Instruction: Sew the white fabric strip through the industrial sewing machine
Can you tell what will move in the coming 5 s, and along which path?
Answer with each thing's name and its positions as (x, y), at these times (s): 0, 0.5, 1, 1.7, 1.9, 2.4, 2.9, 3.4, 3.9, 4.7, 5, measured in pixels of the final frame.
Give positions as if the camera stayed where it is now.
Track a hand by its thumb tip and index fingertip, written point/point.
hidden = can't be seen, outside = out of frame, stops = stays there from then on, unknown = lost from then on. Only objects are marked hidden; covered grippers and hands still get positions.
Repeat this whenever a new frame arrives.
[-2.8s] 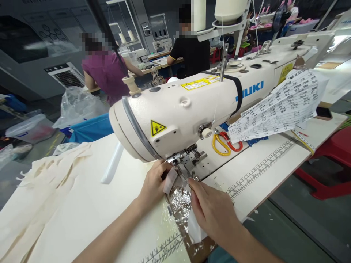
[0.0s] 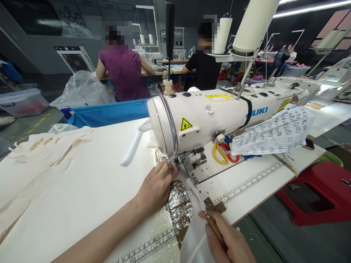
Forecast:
sheer white fabric piece: (195, 223) (190, 219) (186, 215) (168, 222) (178, 211) (176, 193) stops
wooden-handled awl: hidden (203, 206) (197, 196) (170, 215) (187, 203) (190, 184) stops
left hand: (168, 177)/(182, 171) (168, 177)/(181, 171) (170, 178)/(180, 172) (177, 175)/(178, 175) (174, 168)/(175, 172) stops

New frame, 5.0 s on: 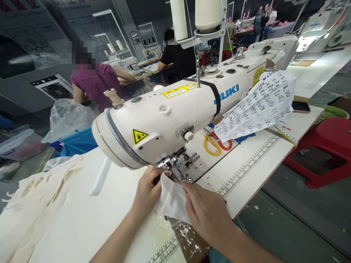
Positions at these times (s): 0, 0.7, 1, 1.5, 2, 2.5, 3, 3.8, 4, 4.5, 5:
sheer white fabric piece: (172, 199) (174, 200) (172, 200) (176, 210) (194, 231) (197, 225) (194, 216) (185, 205) (182, 201) (180, 201) (162, 178)
wooden-handled awl: (182, 186) (181, 184) (181, 184) (186, 193) (220, 241) (217, 230) (209, 220) (195, 209) (192, 204) (195, 212) (220, 199)
left hand: (167, 173)/(167, 177) (165, 175)/(167, 174) (166, 174)/(166, 176) (162, 181)/(174, 178) (171, 192)/(177, 177) (176, 195)/(176, 176) (176, 197)/(176, 176) (174, 196)/(176, 178) (171, 191)/(173, 175) (179, 198)/(179, 181) (180, 201)/(180, 182)
right hand: (189, 195)/(181, 184) (188, 195)/(181, 183) (187, 195)/(182, 184) (196, 204)/(187, 189) (230, 246)/(211, 231) (226, 236)/(208, 223) (217, 223)/(202, 212) (204, 214)/(190, 205) (200, 211)/(187, 201) (203, 218)/(190, 211) (217, 202)/(211, 198)

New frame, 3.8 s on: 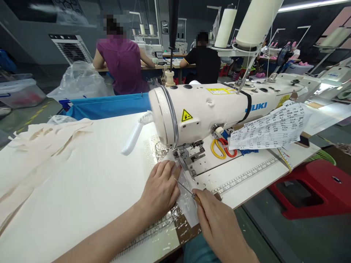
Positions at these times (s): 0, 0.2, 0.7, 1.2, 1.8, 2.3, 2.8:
sheer white fabric piece: (185, 191) (182, 188) (182, 187) (169, 163) (165, 158) (163, 154) (161, 150)
wooden-handled awl: (195, 197) (192, 193) (196, 198) (219, 194) (219, 195) (220, 194) (198, 203)
left hand: (177, 181)/(181, 167) (175, 176)/(179, 163) (182, 184)/(184, 171) (182, 187)/(184, 171) (183, 190)/(185, 173) unknown
right hand: (202, 203)/(190, 193) (198, 199)/(188, 189) (202, 205)/(191, 196) (216, 195)/(210, 192) (216, 197)/(209, 191) (216, 199)/(211, 189) (194, 200)/(184, 192)

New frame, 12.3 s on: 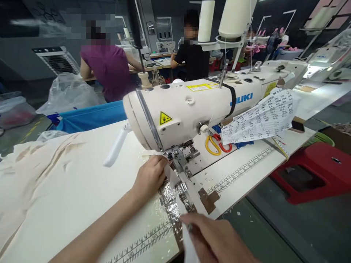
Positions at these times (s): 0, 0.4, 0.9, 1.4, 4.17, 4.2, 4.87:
sheer white fabric piece: (184, 216) (186, 202) (181, 195) (179, 194) (206, 221) (206, 220) (195, 228)
wooden-handled awl: (189, 226) (188, 181) (188, 181) (181, 175) hidden hidden hidden
left hand: (167, 164)/(169, 165) (167, 164)/(169, 167) (166, 167)/(170, 165) (167, 166)/(170, 165) (161, 177)/(175, 168) (160, 177)/(174, 167) (166, 174)/(174, 166)
right hand: (192, 235)/(178, 219) (192, 188)/(185, 176) (189, 186)/(184, 173) (186, 183)/(181, 175) unknown

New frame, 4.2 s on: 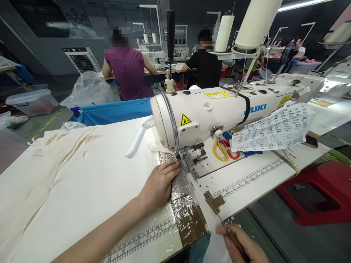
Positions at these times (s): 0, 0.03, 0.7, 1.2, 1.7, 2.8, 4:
sheer white fabric piece: (210, 223) (210, 222) (199, 228) (195, 223) (191, 215) (175, 222) (178, 190)
wooden-handled awl: hidden hidden hidden (209, 214) (200, 201) (179, 208) (189, 178)
left hand: (169, 175)/(182, 168) (168, 174)/(182, 167) (174, 173)/(182, 166) (172, 172)/(182, 165) (173, 173)/(181, 164) (177, 167)/(179, 170) (173, 162)/(177, 165)

